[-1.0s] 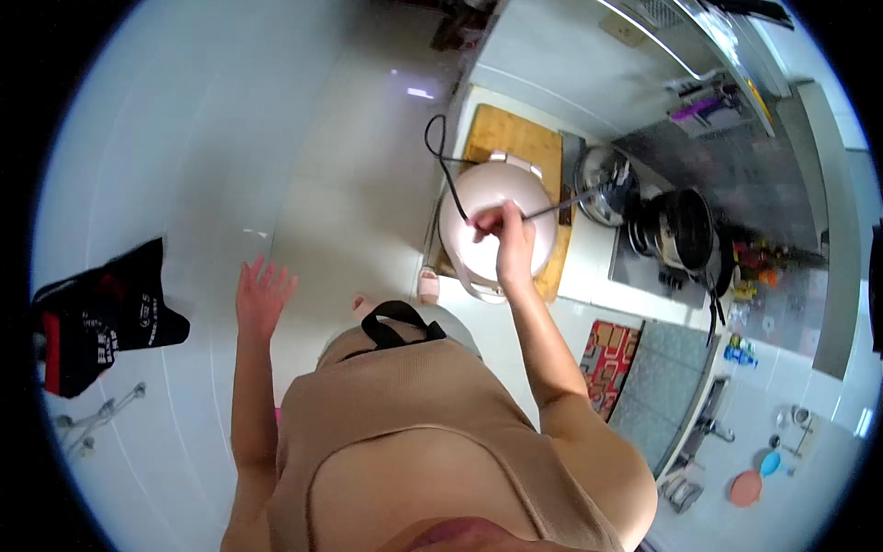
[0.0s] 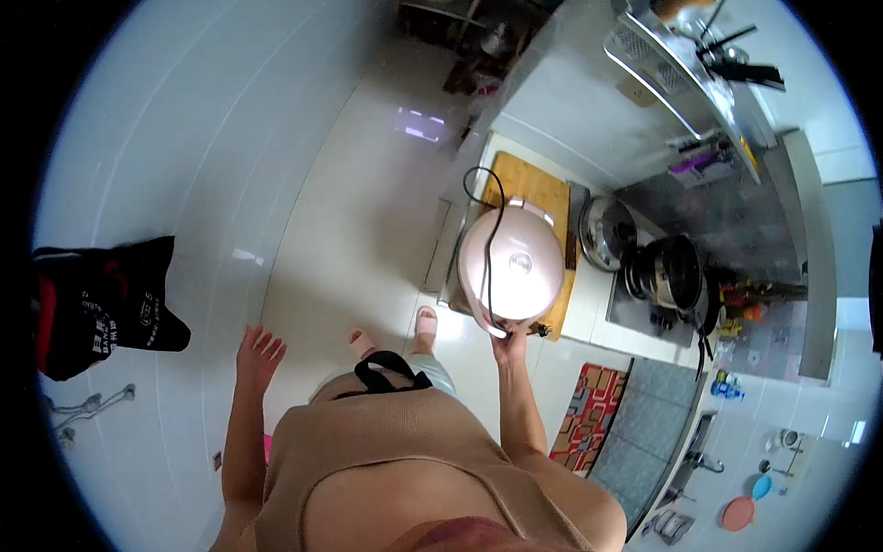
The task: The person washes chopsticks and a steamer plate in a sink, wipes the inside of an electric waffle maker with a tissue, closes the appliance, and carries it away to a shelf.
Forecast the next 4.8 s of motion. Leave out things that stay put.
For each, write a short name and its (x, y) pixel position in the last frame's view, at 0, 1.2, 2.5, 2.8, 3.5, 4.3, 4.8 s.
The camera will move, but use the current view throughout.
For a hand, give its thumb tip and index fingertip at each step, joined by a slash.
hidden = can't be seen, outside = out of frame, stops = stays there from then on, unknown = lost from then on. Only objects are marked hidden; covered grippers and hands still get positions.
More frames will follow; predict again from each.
pink electric waffle maker: (512, 266) (404, 45) (501, 7) (498, 16) hidden hidden hidden
left hand: (248, 326)/(263, 327) (260, 100)/(265, 111) outside outside outside outside outside
right hand: (506, 326)/(512, 309) (425, 69)/(422, 71) (505, 9)/(503, 14) (509, 19)/(507, 22) (514, 32)/(511, 36) (521, 30)/(518, 34) (480, 34)/(478, 40)

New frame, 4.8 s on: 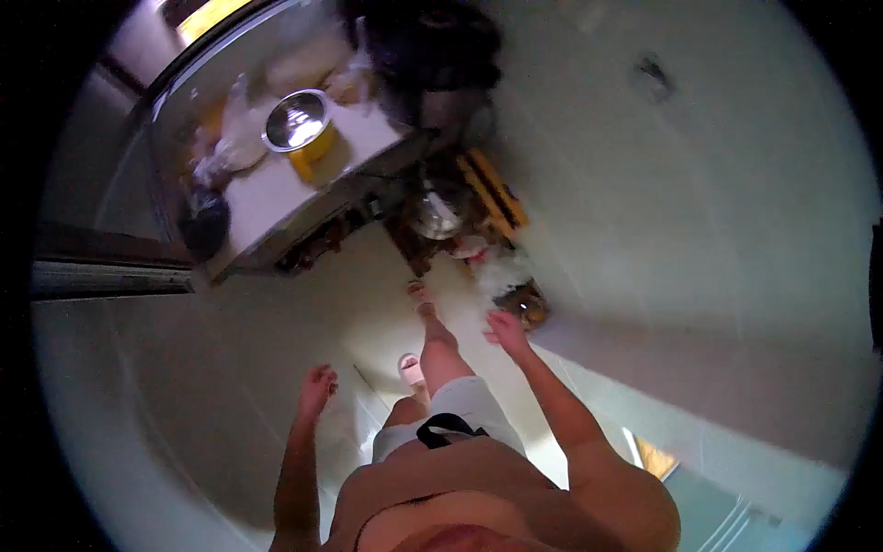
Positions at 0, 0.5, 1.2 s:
left hand: (330, 373)/(331, 366) (478, 432)/(475, 423) (646, 524)/(643, 517)
right hand: (489, 318)/(487, 316) (561, 490)/(558, 487) (628, 543)/(623, 537)

